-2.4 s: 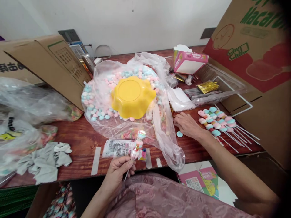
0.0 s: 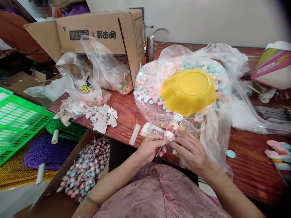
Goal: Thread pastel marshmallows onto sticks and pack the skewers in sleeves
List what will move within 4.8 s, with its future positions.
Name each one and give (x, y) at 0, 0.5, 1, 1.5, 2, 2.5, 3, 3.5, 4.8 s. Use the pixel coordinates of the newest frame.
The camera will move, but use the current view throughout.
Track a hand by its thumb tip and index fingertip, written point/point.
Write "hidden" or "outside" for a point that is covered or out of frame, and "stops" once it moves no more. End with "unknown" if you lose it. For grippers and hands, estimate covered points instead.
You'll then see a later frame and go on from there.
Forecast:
sleeved marshmallow skewer: (173, 128) (172, 130) (177, 127) (178, 129) (200, 160) (198, 200) (178, 172) (171, 137) hidden
gold twist tie: (169, 142) (166, 139) (164, 138) (167, 141) (177, 149) (177, 167) hidden hidden hidden
left hand: (170, 140)/(168, 144) (167, 139)/(165, 146) (168, 141)/(168, 145) (166, 138)/(165, 147) (176, 155)/(168, 158) (177, 181)/(172, 179) (168, 155)/(164, 158) (174, 122)/(176, 111) (164, 142)/(170, 141)
right hand: (178, 147)/(168, 145) (184, 146)/(174, 146) (173, 141)/(163, 136) (171, 145)/(171, 143) (177, 153)/(179, 156) (192, 179)/(176, 174) (175, 156)/(173, 157) (172, 137)/(174, 144) (285, 173)/(274, 168)

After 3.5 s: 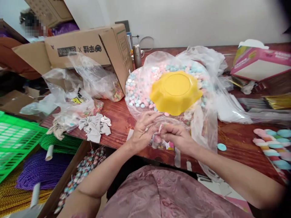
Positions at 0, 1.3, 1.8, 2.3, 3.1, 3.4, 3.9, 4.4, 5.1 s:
marshmallow skewer with blue base: hidden hidden hidden (207, 146) (181, 146) (179, 148) (172, 145) (168, 148) (171, 151)
clear printed sleeve: hidden (156, 136) (156, 136) (156, 137) (155, 137) (154, 138) (159, 140) (160, 146) (166, 152)
left hand: (158, 124)/(160, 113) (157, 144)/(164, 142) (160, 143)/(162, 144) (159, 141)/(159, 141) (157, 141)/(158, 143) (160, 143)/(158, 146) (163, 147)/(163, 137) (166, 150)/(161, 147) (174, 164)/(168, 151)
right hand: (159, 138)/(162, 145) (268, 159)/(259, 156) unknown

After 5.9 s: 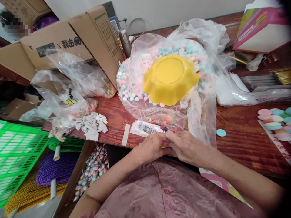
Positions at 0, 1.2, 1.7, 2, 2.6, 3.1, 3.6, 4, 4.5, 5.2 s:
marshmallow skewer with blue base: (163, 145) (152, 139) (161, 150) (161, 148) (150, 157) (164, 147) (156, 144) (161, 146) (161, 143) (162, 146)
clear printed sleeve: (161, 146) (151, 142) (162, 155) (160, 153) (146, 161) (163, 148) (155, 148) (160, 149) (161, 144) (161, 146)
gold twist tie: hidden hidden hidden hidden hidden hidden hidden (235, 110) (161, 134) (167, 142)
left hand: (170, 150)/(171, 141) (154, 130)/(157, 129) (161, 137)/(165, 142) (165, 133)/(166, 139) (165, 149)/(162, 157) (162, 148)/(169, 150) (165, 134)/(162, 136) (171, 137)/(168, 140) (165, 137)/(168, 141) (168, 144)/(166, 151)
right hand: (170, 144)/(165, 143) (157, 134)/(157, 137) (163, 133)/(159, 135) (165, 126)/(161, 124) (168, 147)/(167, 147) (185, 145)/(179, 148) (217, 117)/(215, 120) (240, 113)/(239, 117) (168, 135)/(160, 134) (164, 147)/(168, 149)

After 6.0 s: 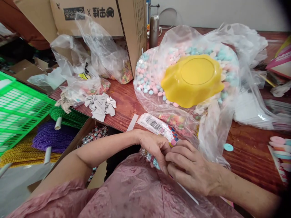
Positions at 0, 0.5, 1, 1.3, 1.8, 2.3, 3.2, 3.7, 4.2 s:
marshmallow skewer with blue base: (152, 160) (173, 129) (185, 150) (165, 145) (119, 147) hidden hidden hidden hidden
clear printed sleeve: (149, 157) (173, 130) (187, 153) (165, 149) (118, 148) hidden hidden hidden hidden
gold twist tie: hidden hidden hidden (166, 129) (127, 144) hidden hidden hidden hidden
left hand: (169, 183)/(170, 176) (172, 148)/(171, 150) (173, 133)/(177, 119) (169, 143)/(170, 135) (121, 152)/(123, 150) (161, 132)/(169, 131) (164, 130)/(165, 131) (160, 128)/(161, 132) (162, 130)/(164, 131)
right hand: (174, 169)/(169, 172) (180, 126)/(180, 133) (174, 131)/(169, 134) (171, 135)/(166, 136) (164, 142)/(160, 138) (244, 161)/(235, 159) outside outside outside

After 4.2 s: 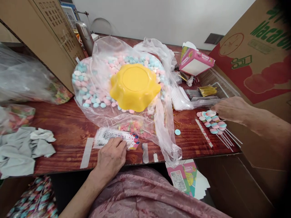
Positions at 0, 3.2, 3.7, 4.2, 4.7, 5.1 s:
marshmallow skewer with pink ends: hidden hidden (148, 132) (122, 131) (137, 130) (130, 133)
left hand: (124, 145)/(126, 144) (119, 146)/(122, 148) (122, 141)/(117, 145) (121, 144)/(119, 149) (125, 147)/(123, 150) (125, 146)/(125, 149)

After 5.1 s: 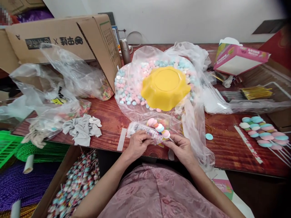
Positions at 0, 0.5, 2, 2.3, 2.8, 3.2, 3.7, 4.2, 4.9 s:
marshmallow skewer with pink ends: (159, 128) (183, 127) (173, 149) (167, 148) (165, 145) (163, 147) (157, 148) (157, 147) (157, 145)
clear printed sleeve: (148, 133) (149, 134) (149, 136) (149, 136) (153, 138) (157, 143) (154, 145) (153, 148) (153, 144)
left hand: (152, 140)/(152, 142) (152, 139)/(148, 142) (154, 142)/(153, 145) (154, 143)/(153, 143) (157, 144)/(159, 141) (160, 149)/(160, 146) (151, 145)/(152, 145) (154, 150)/(154, 149) (152, 147)/(153, 147)
right hand: (163, 142)/(162, 139) (190, 141)/(186, 139) (196, 157)/(190, 154) (187, 154)/(182, 152) (185, 153)/(181, 153) (182, 154)/(174, 154) (176, 153)/(171, 157) (176, 147)/(168, 149) (172, 150)/(168, 152)

